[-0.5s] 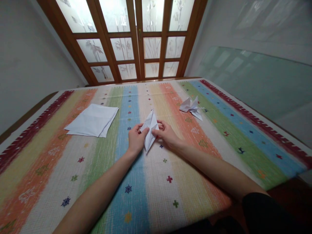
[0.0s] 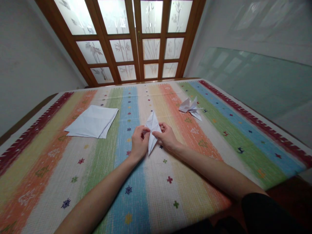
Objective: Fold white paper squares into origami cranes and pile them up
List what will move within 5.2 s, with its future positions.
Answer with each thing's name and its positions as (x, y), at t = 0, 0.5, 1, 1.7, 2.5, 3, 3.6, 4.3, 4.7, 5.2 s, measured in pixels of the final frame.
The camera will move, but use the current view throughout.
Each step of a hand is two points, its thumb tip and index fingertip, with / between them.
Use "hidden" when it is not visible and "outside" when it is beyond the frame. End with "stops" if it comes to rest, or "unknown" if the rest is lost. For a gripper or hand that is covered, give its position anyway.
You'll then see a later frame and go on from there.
partly folded white origami paper: (152, 131) (149, 126) (152, 129) (148, 138) (147, 136) (146, 136) (145, 137) (149, 136) stops
left hand: (148, 132)/(149, 131) (153, 134)/(149, 123) (150, 132)/(150, 133) (143, 133)/(143, 129) (143, 141)/(142, 143) (139, 139)/(138, 144) (136, 139)/(135, 143) (147, 146)/(147, 139) (143, 139)/(143, 142) (142, 140)/(144, 141)
right hand: (152, 133)/(155, 126) (152, 130)/(148, 127) (153, 131)/(158, 118) (152, 141)/(148, 141) (151, 140)/(153, 143) (150, 137)/(152, 140) (149, 137)/(151, 139) (153, 145)/(152, 139) (153, 138)/(154, 140) (153, 142)/(152, 142)

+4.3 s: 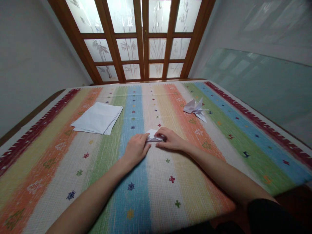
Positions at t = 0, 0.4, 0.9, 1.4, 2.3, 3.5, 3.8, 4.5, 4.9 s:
partly folded white origami paper: (153, 135) (151, 135) (151, 135) (155, 131) (153, 129) (154, 131) (154, 133) (151, 142) (151, 140)
left hand: (150, 145)/(150, 138) (147, 138)/(146, 140) (145, 138)/(147, 139) (147, 132)/(147, 135) (148, 133)/(142, 129) (154, 137)/(152, 135) (154, 136)/(151, 138) (148, 137)/(150, 137) (149, 138)/(151, 136)
right hand: (156, 144)/(156, 138) (156, 137)/(157, 140) (156, 141)/(155, 141) (173, 118)/(174, 113) (158, 133)/(155, 127) (154, 133)/(156, 131) (154, 134)/(155, 133) (157, 138)/(156, 141) (156, 140)/(156, 143)

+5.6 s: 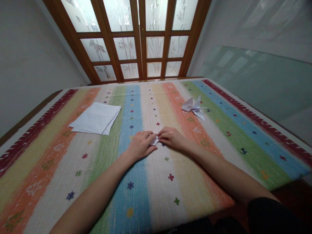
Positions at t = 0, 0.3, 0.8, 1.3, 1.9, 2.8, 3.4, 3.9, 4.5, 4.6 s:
partly folded white origami paper: (154, 139) (152, 136) (154, 136) (155, 136) (154, 136) (153, 136) (147, 136) (151, 125) stops
left hand: (157, 147)/(156, 138) (154, 141)/(153, 142) (151, 135)/(149, 139) (153, 136)/(154, 135) (152, 138)/(154, 134) (145, 139)/(147, 130) (144, 139)/(139, 125) (152, 131)/(147, 127) (147, 130)/(149, 126) (147, 130)/(149, 127)
right hand: (158, 140)/(158, 141) (157, 141)/(157, 142) (160, 135)/(163, 138) (164, 136)/(168, 137) (158, 136)/(152, 126) (162, 162)/(160, 139) (151, 137)/(148, 133) (153, 129)/(152, 128) (151, 132)/(150, 134) (152, 132)/(151, 133)

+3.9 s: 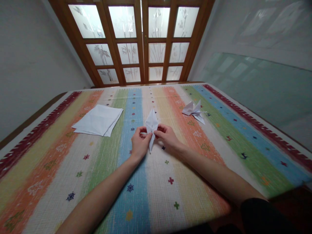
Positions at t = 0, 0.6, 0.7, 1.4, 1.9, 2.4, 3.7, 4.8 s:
partly folded white origami paper: (152, 128) (152, 127) (153, 127) (156, 127) (146, 125) (145, 126) (139, 124) (140, 125)
left hand: (152, 133)/(148, 130) (148, 133)/(150, 129) (148, 133)/(149, 130) (155, 138)/(154, 132) (147, 131)/(139, 131) (145, 129)/(144, 132) (146, 132)/(139, 135) (150, 137)/(141, 132)
right hand: (153, 132)/(153, 131) (152, 135)/(151, 136) (152, 135)/(151, 136) (155, 133)/(157, 136) (149, 140)/(155, 134) (152, 134)/(153, 134) (152, 136)/(153, 138) (152, 138)/(152, 140)

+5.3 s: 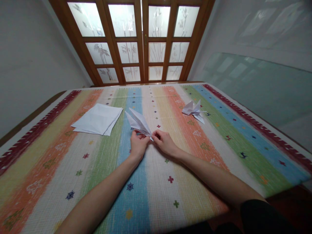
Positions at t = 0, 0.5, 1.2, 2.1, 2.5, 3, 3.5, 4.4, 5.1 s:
partly folded white origami paper: (140, 124) (137, 124) (137, 127) (149, 129) (145, 126) (144, 127) (137, 128) (135, 126) (140, 125)
left hand: (150, 137)/(142, 131) (150, 135)/(141, 131) (150, 133)/(145, 133) (151, 133)/(148, 134) (149, 132)/(147, 135) (148, 133)/(148, 134) (140, 126)/(139, 130) (141, 126)/(136, 128) (146, 130)/(142, 130)
right hand: (152, 137)/(152, 140) (151, 137)/(152, 141) (151, 135)/(152, 137) (153, 133)/(154, 129) (153, 134)/(154, 134) (152, 138)/(148, 135) (153, 136)/(156, 133) (150, 137)/(155, 133) (147, 140)/(153, 139)

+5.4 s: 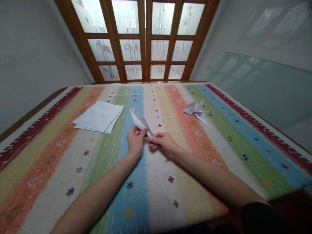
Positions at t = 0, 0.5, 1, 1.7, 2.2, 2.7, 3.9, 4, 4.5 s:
partly folded white origami paper: (141, 123) (140, 122) (140, 122) (144, 126) (146, 126) (143, 130) (153, 135) (149, 135) (152, 140)
left hand: (147, 128)/(142, 130) (145, 126)/(139, 128) (146, 126)/(141, 124) (156, 133)/(153, 130) (154, 132)/(152, 131) (150, 130)/(146, 129) (155, 139)/(152, 140) (155, 133)/(152, 134) (157, 134)/(151, 127)
right hand: (148, 139)/(154, 140) (147, 142)/(153, 140) (150, 139)/(157, 126) (158, 135)/(153, 133) (156, 132)/(153, 131) (155, 130)/(157, 129) (158, 128)/(158, 125) (157, 126)/(164, 118) (155, 131)/(156, 130)

